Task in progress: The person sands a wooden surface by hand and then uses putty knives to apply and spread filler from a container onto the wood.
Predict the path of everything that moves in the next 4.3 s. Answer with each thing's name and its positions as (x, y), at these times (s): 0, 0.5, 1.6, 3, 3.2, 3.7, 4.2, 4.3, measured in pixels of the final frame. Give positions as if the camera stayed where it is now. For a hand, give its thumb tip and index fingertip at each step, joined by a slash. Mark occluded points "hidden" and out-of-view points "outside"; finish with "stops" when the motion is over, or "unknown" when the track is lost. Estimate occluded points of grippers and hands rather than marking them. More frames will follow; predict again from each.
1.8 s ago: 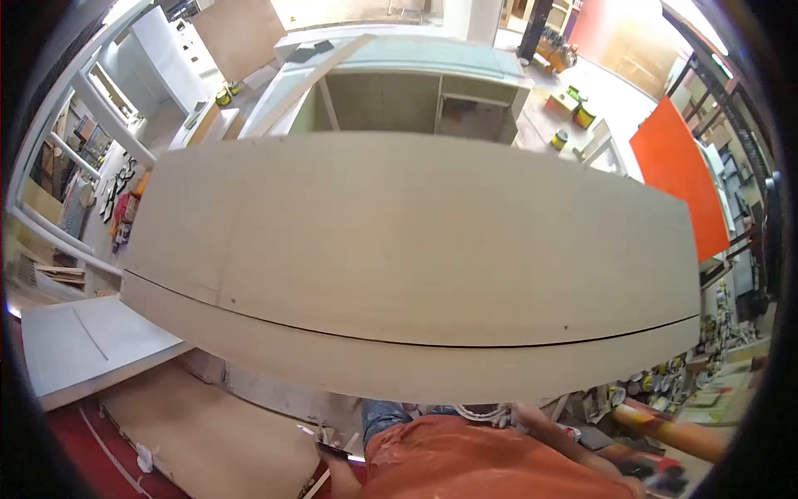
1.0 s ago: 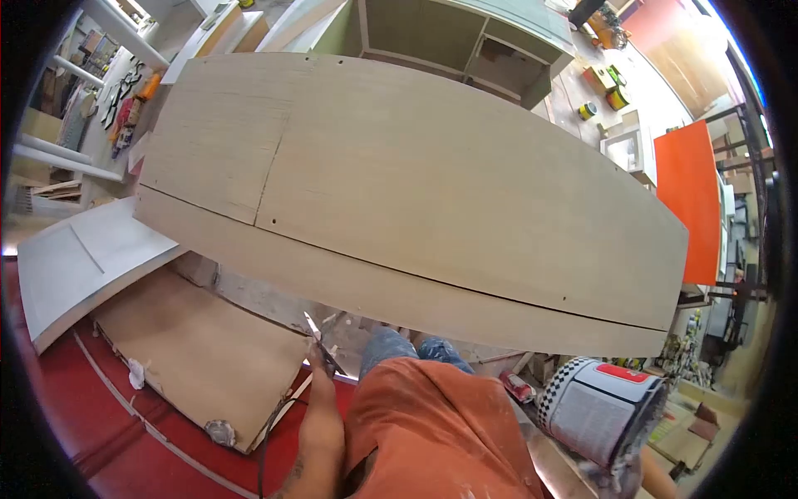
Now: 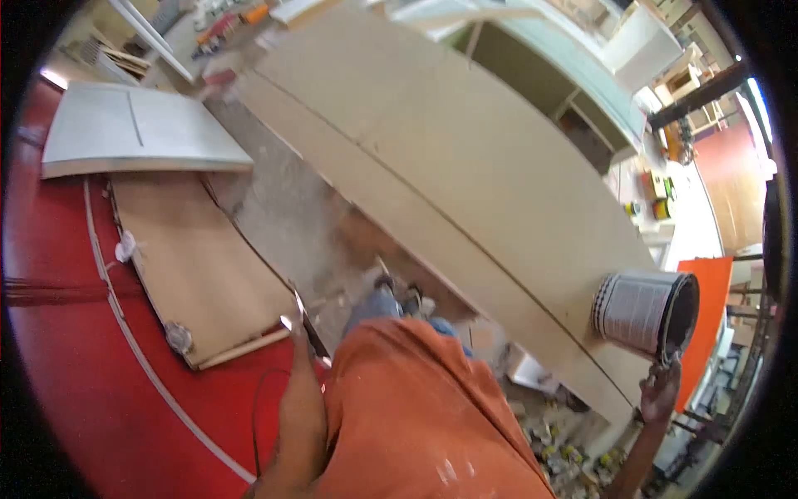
wide metal putty knife: (312, 332) (314, 330) (317, 345) (311, 336) (304, 347) (319, 363) (302, 323) (297, 310)
smaller metal putty knife: (307, 323) (309, 322) (311, 339) (305, 328) (298, 340) (313, 358) (297, 313) (292, 302)
left hand: (293, 310)/(299, 312) (300, 313)/(307, 313) (301, 335)/(311, 334) (296, 326)/(306, 324) (291, 338)/(301, 336) (298, 347)/(309, 340) (296, 314)/(304, 313) (292, 304)/(300, 304)
right hand: (678, 361)/(668, 356) (608, 367)/(610, 350) (404, 252)/(411, 242) (377, 225)/(365, 186) (361, 137)/(360, 103) (292, 97)/(293, 96) (328, 76)/(338, 49) (327, 80)/(339, 52)

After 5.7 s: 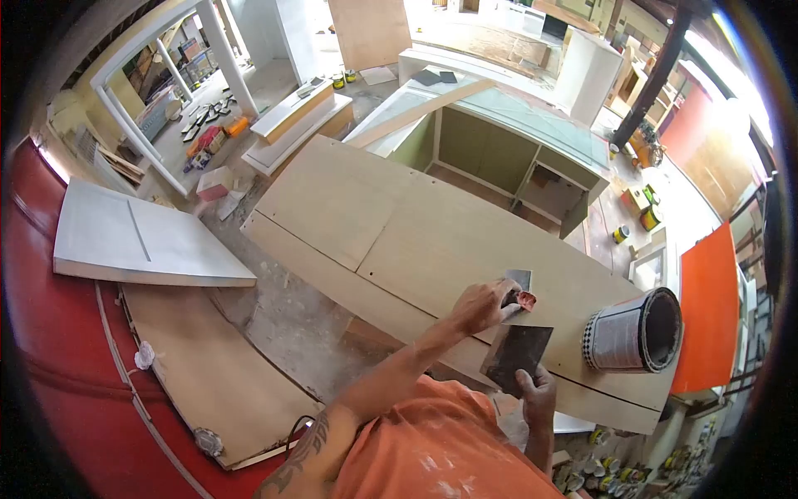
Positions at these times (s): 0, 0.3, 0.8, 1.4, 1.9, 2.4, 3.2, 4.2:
wide metal putty knife: (516, 357) (522, 358) (528, 304) (500, 343) (512, 255) (441, 198) (381, 175) (349, 150)
smaller metal putty knife: (516, 284) (479, 281) (391, 309) (445, 395) (446, 372) (399, 333) (389, 334) (384, 333)
left hand: (517, 307)/(514, 288) (483, 294)/(480, 272) (388, 313)/(362, 289) (457, 340)/(451, 360) (455, 318)/(456, 311) (391, 288)/(392, 286) (390, 291)/(391, 287) (384, 295)/(387, 288)
right hand: (519, 373)/(517, 369) (546, 358)/(541, 356) (540, 326)/(541, 309) (521, 333)/(514, 317) (520, 261)/(522, 249) (452, 187)/(456, 182) (391, 164)/(394, 160) (346, 146)/(348, 144)

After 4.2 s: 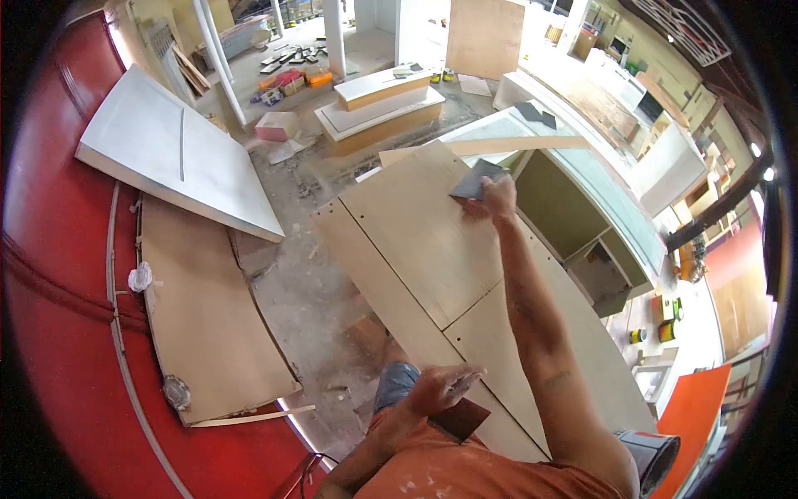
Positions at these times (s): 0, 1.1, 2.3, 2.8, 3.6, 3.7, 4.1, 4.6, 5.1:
wide metal putty knife: (479, 182) (412, 163) (355, 203) (389, 177) (361, 203) (382, 181) (375, 187) (352, 206) (350, 190)
right hand: (479, 177)/(479, 174) (407, 162)/(407, 160) (357, 192)/(363, 186) (382, 179)/(387, 174) (362, 197)/(379, 191) (372, 187)/(386, 185) (372, 189)/(383, 188) (358, 208)/(358, 199) (353, 186)/(355, 182)

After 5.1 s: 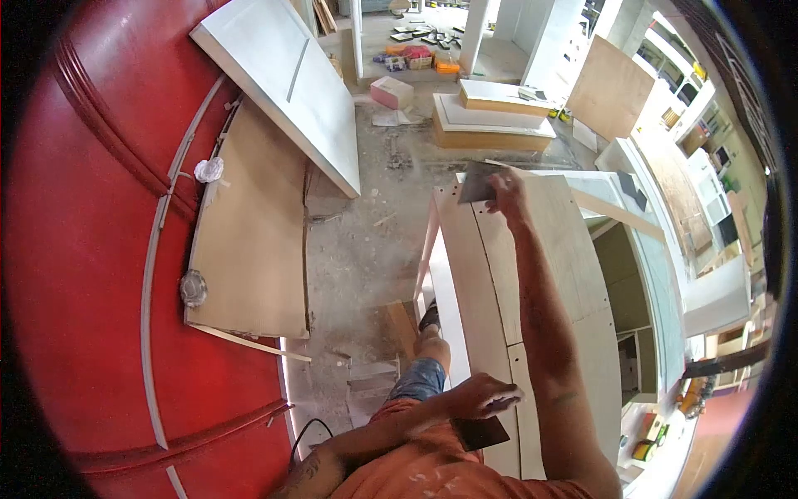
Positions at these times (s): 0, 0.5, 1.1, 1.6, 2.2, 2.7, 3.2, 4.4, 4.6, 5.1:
wide metal putty knife: (480, 183) (437, 216) (549, 203) (596, 238) (551, 298) (467, 343) (621, 334) (633, 359) (631, 352) (617, 346)
smaller metal putty knife: (481, 432) (480, 431) (481, 431) (400, 414) (362, 410) (368, 400) (377, 401) hidden hidden hidden
left hand: (513, 403)/(522, 394) (512, 404)/(521, 394) (511, 405)/(521, 395) (418, 384)/(426, 382) (361, 393)/(364, 401) (362, 388)/(363, 398) (370, 384)/(380, 393) (377, 357)/(382, 367) (369, 364)/(374, 373) (357, 379)/(363, 388)
right hand: (485, 181)/(486, 178) (451, 197)/(449, 197) (547, 191)/(543, 194) (602, 235)/(601, 226) (559, 299)/(559, 286) (492, 338)/(490, 321) (632, 336)/(630, 331) (638, 348)/(626, 350) (638, 342)/(626, 347) (638, 337)/(624, 340)

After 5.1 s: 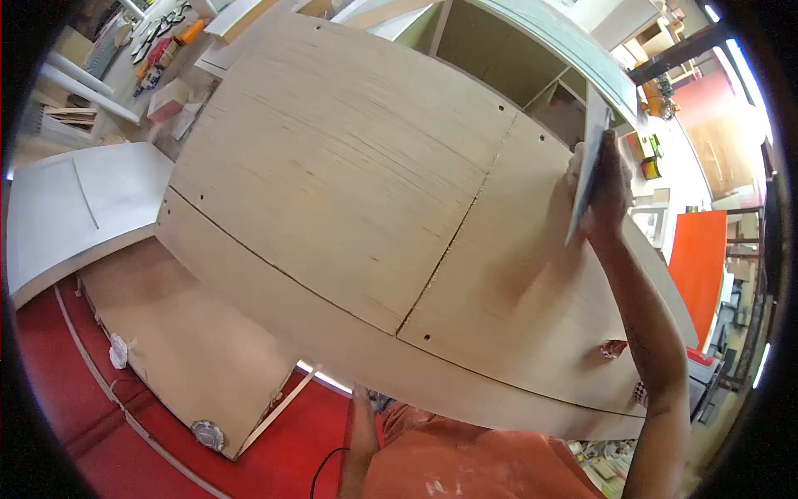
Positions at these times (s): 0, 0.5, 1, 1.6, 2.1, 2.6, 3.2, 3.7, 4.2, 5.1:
wide metal putty knife: (586, 168) (574, 143) (329, 394) (484, 186) (467, 122) (464, 143) (477, 132) (451, 139) (419, 233) (434, 322)
smaller metal putty knife: hidden (359, 376) (360, 385) (363, 397) (352, 398) (363, 399) (359, 394) (357, 387) (365, 400) (365, 403)
left hand: (351, 382)/(364, 380) (347, 370)/(360, 367) (347, 383)/(359, 384) (347, 392)/(360, 391) (342, 400)/(355, 399) (349, 400)/(361, 398) (349, 403)/(361, 402) (346, 393)/(357, 392) (355, 407)/(366, 405) (355, 412)/(364, 404)
right hand: (613, 133)/(590, 152) (612, 131)/(579, 131) (349, 359)/(346, 335) (510, 167)/(501, 157) (455, 119)/(475, 92) (452, 134)/(466, 119) (459, 119)/(462, 93) (439, 157)/(449, 138) (402, 248)/(412, 208) (401, 295)/(411, 260)

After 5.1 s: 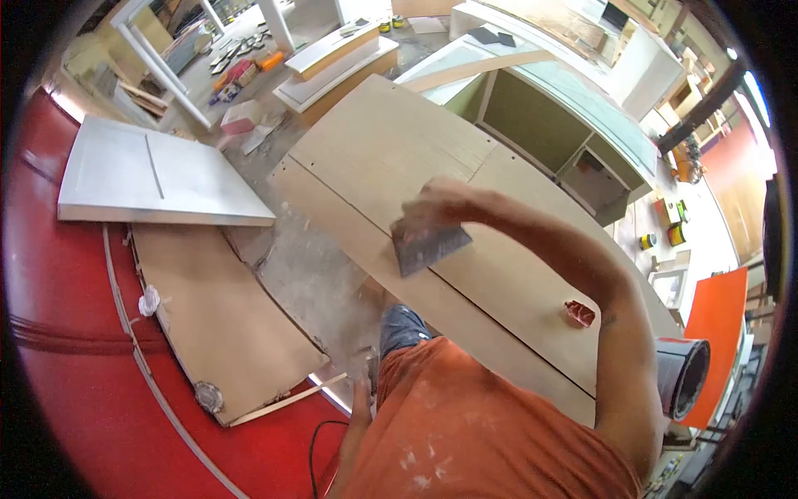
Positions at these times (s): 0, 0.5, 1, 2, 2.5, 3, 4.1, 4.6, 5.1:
wide metal putty knife: (430, 245) (495, 208) (541, 240) (454, 231) (455, 147) (451, 121) (321, 279) (321, 106) (309, 150)
smaller metal putty knife: (370, 373) (374, 378) (372, 391) (361, 391) (346, 433) (347, 424) (358, 434) (380, 461) (369, 456)
left hand: (359, 376)/(369, 377) (364, 382)/(370, 383) (363, 393)/(367, 393) (347, 393)/(346, 394) (337, 432)/(347, 434) (334, 422)/(345, 421) (347, 434)/(358, 435) (364, 451)/(375, 449) (357, 454)/(366, 450)
right hand: (413, 220)/(421, 206) (502, 191)/(502, 183) (543, 225)/(541, 217) (460, 210)/(461, 212) (460, 128)/(458, 129) (451, 103)/(455, 105) (303, 264)/(300, 265) (314, 101)/(312, 103) (309, 145)/(313, 147)

